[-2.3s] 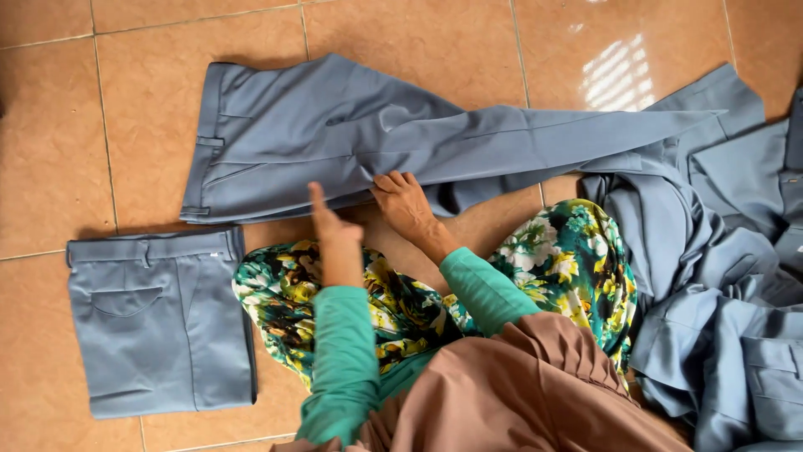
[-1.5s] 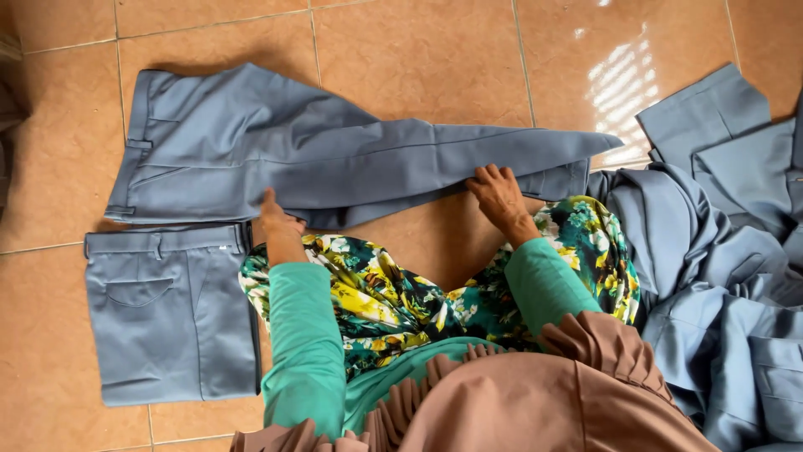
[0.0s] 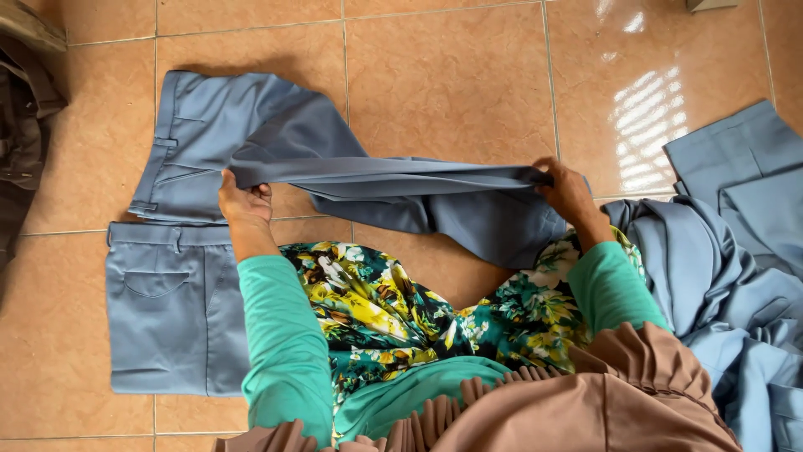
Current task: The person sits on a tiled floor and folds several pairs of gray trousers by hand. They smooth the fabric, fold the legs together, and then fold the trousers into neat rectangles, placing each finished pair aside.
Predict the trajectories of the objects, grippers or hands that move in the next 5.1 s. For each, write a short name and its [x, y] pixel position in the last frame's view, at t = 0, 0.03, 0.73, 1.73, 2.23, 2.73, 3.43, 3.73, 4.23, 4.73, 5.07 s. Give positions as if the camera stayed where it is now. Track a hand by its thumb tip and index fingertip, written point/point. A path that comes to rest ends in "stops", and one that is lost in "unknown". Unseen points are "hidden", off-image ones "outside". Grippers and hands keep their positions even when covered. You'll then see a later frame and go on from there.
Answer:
gray trousers: [345, 169] [345, 169] [361, 160] [356, 160] [377, 164] [367, 164] [371, 163] [373, 165] [376, 165] [427, 159] [441, 163]
left hand: [221, 167]/[242, 173] [221, 165]/[242, 171] [249, 208]/[260, 220] [445, 218]/[443, 200] [432, 185]/[433, 174] [417, 215]/[389, 201] [393, 228]/[375, 217] [393, 233]/[381, 220] [427, 206]/[421, 184] [477, 198]/[471, 174] [544, 204]/[542, 178]
right hand: [539, 187]/[535, 162] [543, 185]/[538, 154] [573, 200]/[568, 200] [574, 179]/[582, 170] [598, 106]/[610, 53] [569, 174]/[582, 158] [599, 187]/[612, 161] [599, 189]/[610, 168] [579, 193]/[593, 185] [676, 154]/[679, 123] [637, 117]/[647, 87]

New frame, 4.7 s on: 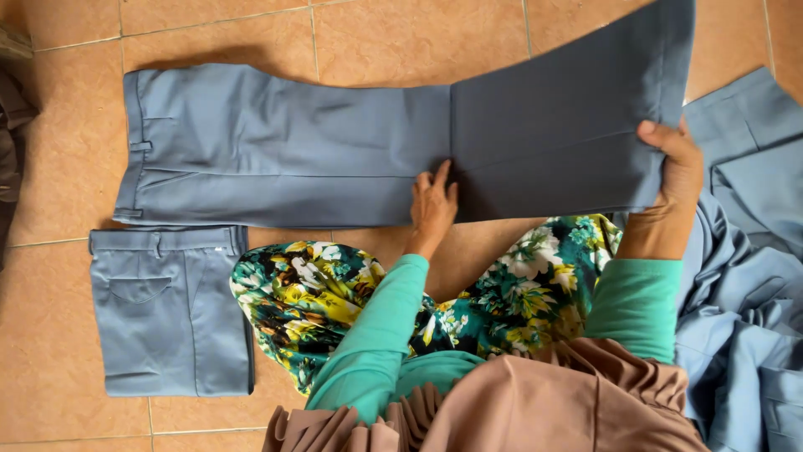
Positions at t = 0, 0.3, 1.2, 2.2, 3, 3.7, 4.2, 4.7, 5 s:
gray trousers: [395, 148] [409, 152] [345, 148] [359, 153] [404, 159] [405, 163] [401, 152] stops
left hand: [454, 185]/[447, 161] [522, 188]/[521, 161] [370, 177]/[347, 154] [388, 179]/[371, 159] [447, 245]/[455, 237] [463, 266]/[456, 269] [477, 240]/[461, 198] stops
right hand: [642, 131]/[647, 97] [595, 95]/[606, 61] [497, 141]/[506, 124] [516, 153]/[524, 136] [355, 136]/[374, 93] [518, 158]/[519, 155] [500, 137]/[504, 136] [568, 66]/[558, 55] [524, 120]/[530, 129]

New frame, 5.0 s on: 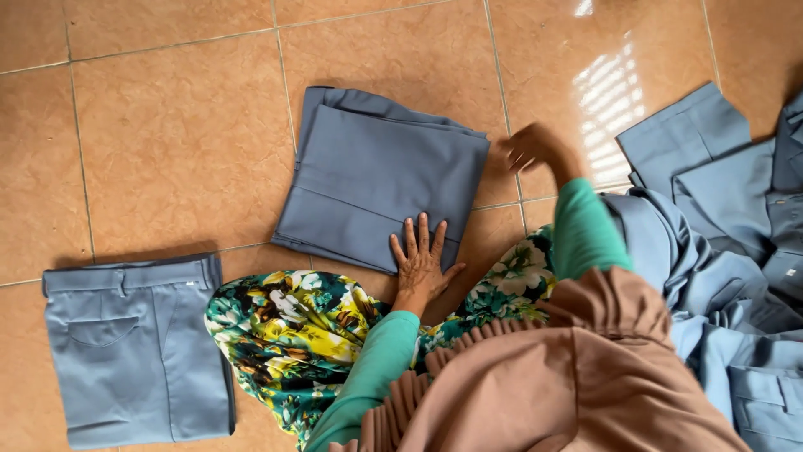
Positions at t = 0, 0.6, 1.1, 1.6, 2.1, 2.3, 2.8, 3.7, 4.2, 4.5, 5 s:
gray trousers: [381, 181] [393, 181] [389, 176] [382, 187] [339, 210] [294, 216] [393, 160] [386, 161] [390, 169] [393, 170] [391, 177]
left hand: [465, 267]/[443, 222] [323, 199]/[305, 190] [300, 200]/[290, 188] [320, 231]/[296, 232] [293, 249]/[279, 234] [293, 203]/[262, 193] [313, 204]/[305, 194] [312, 218]/[302, 222] [324, 226]/[300, 226] [310, 226]/[305, 215] [405, 254]/[413, 282]
right hand: [502, 144]/[508, 150] [491, 154]/[500, 142] [413, 255]/[411, 230] [406, 283]/[411, 236] [421, 265]/[404, 234] [397, 264]/[405, 279] [453, 226]/[476, 203] [447, 228]/[454, 228] [462, 227]/[467, 224] [469, 217]/[472, 216] [468, 223]/[471, 231]

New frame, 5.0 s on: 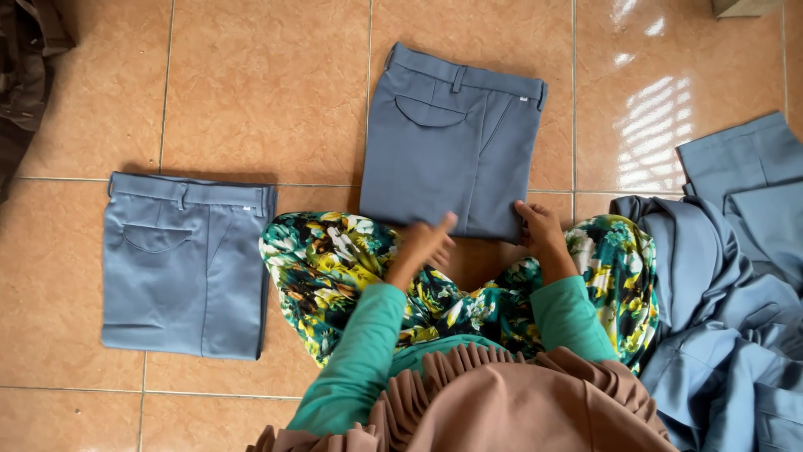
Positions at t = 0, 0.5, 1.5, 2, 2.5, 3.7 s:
gray trousers: [452, 144] [450, 158] [133, 246] [190, 271] [179, 277] [179, 277]
left hand: [457, 214]/[455, 247] [474, 219]/[443, 231] [129, 362]/[106, 341] [218, 354]/[192, 360] [211, 284]/[171, 278] [438, 154]/[421, 128]
right hand: [517, 201]/[518, 210] [504, 185]/[514, 187] [176, 116]/[179, 93] [239, 214]/[256, 183] [226, 243]/[202, 214] [459, 162]/[471, 125]

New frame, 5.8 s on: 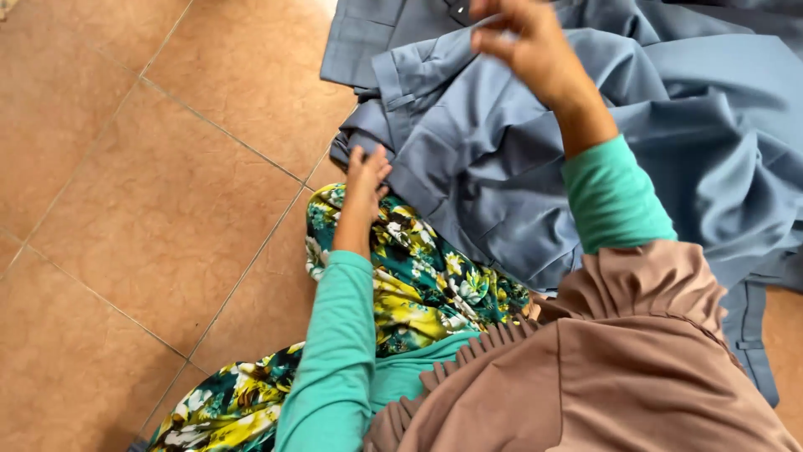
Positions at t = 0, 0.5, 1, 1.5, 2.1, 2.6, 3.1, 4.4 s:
gray trousers: [540, 157] [520, 133] [494, 126] [467, 116] [437, 106] [398, 102] [393, 157] [397, 157]
left hand: [376, 144]/[359, 144] [394, 155]/[385, 143] [382, 159]/[381, 152] [325, 162]/[313, 132] [329, 155]/[315, 167] [250, 139]/[257, 138] [222, 183]/[242, 178] [233, 169]/[237, 175]
right hand: [474, 49]/[473, 25] [435, 75]/[415, 65] unknown

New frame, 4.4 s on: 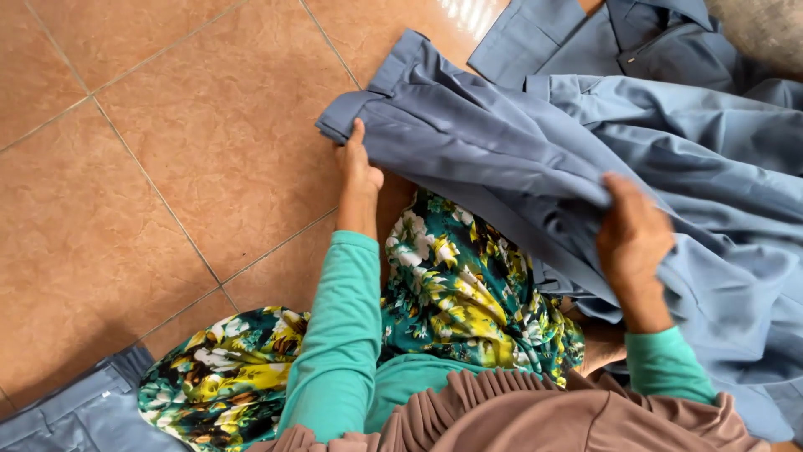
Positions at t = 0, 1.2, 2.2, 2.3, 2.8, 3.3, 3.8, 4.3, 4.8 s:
gray trousers: [552, 182] [317, 184] [190, 226] [183, 232] [184, 232] [171, 238] [166, 236] [181, 232] [175, 238]
left hand: [360, 116]/[351, 121] [73, 311]/[111, 320] [63, 316]/[111, 313] [57, 322]/[91, 329] [246, 264]/[226, 275] [222, 253]/[222, 252] [189, 242]/[218, 246] [222, 253]/[221, 258] [239, 276]/[215, 278]
right hand: [613, 211]/[604, 181] [275, 253]/[269, 213] [356, 235]/[315, 207] [351, 237]/[307, 211] [389, 158]/[408, 130] [375, 163]/[394, 151] [356, 126]/[362, 110] [398, 154]/[414, 148] [398, 168]/[422, 148]

